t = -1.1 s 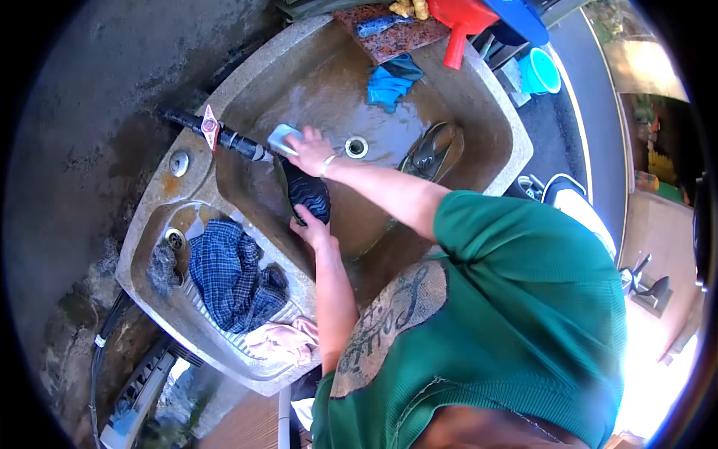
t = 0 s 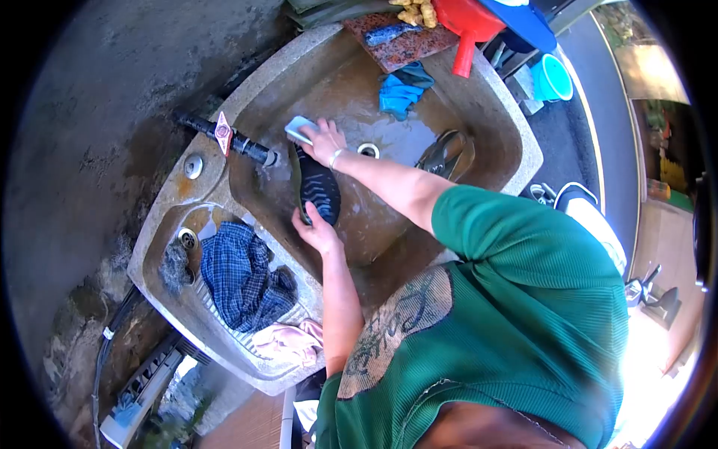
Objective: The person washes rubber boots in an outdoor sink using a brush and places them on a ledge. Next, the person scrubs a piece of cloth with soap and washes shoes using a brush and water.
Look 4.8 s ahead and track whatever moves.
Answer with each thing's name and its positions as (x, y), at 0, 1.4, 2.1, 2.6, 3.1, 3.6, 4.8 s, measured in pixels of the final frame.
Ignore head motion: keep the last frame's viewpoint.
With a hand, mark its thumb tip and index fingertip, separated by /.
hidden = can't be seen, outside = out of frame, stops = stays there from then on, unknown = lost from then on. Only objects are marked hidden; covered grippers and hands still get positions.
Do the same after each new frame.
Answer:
olive green rubber shoe: (316, 186) (287, 178) (295, 158) (312, 186) (311, 194) (325, 212) (358, 214)
pale blue scrubbing brush: (303, 131) (380, 123) (380, 123) (380, 123) (372, 121) (370, 216) (380, 212)
left hand: (308, 202)/(297, 205) (278, 181)/(263, 182) (279, 152)/(265, 156) (279, 188)/(274, 184) (282, 193)/(311, 169) (290, 208)/(317, 186) (323, 203)/(350, 184)
right hand: (307, 148)/(303, 132) (278, 135)/(277, 128) (298, 144)/(287, 136) (296, 159)/(298, 155) (372, 137)/(363, 114) (377, 218)/(376, 205) (373, 221)/(367, 208)

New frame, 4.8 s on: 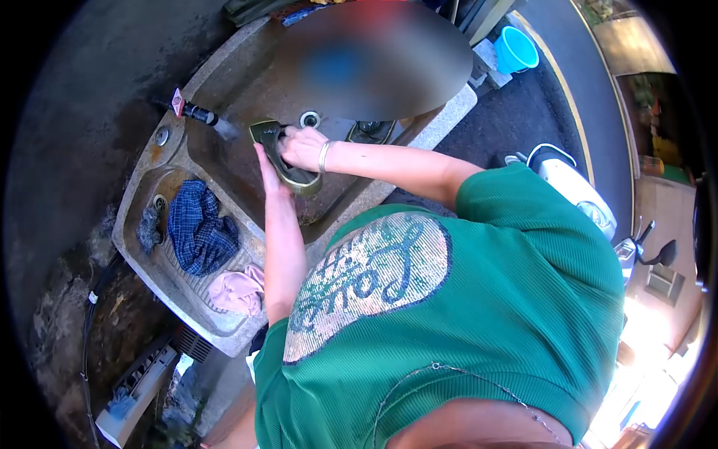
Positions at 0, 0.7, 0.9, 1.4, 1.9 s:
olive green rubber shoe: (284, 158) (272, 166) (276, 163) (267, 166) (270, 169)
pale blue scrubbing brush: (288, 144) (279, 155) (282, 145) (276, 152) (284, 158)
right hand: (291, 158)/(286, 148) (285, 164)/(289, 161) (284, 162)/(289, 159) (283, 167)/(283, 161) (292, 172)/(287, 165)

